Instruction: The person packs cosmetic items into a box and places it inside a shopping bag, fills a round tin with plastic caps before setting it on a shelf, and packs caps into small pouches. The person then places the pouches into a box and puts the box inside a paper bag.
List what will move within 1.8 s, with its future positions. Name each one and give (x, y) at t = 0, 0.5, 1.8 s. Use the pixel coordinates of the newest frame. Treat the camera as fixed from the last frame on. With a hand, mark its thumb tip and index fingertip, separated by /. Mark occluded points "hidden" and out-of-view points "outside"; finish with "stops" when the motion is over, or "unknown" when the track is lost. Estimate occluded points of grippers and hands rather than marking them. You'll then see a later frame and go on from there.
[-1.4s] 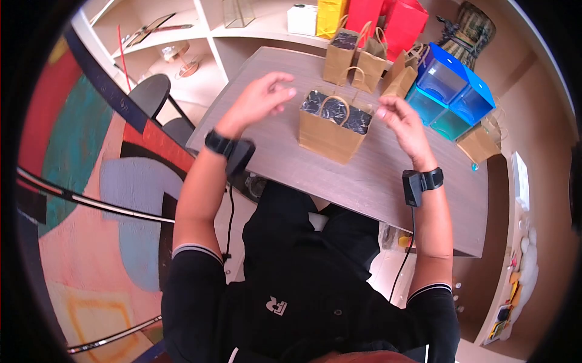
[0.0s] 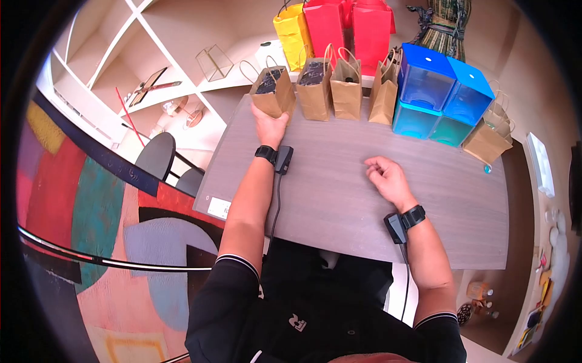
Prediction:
brown paper bag with dark marbled box inside: (272, 93) (286, 86) (291, 86)
left hand: (286, 112)/(251, 101) (300, 112)/(274, 92) (306, 111)/(286, 96)

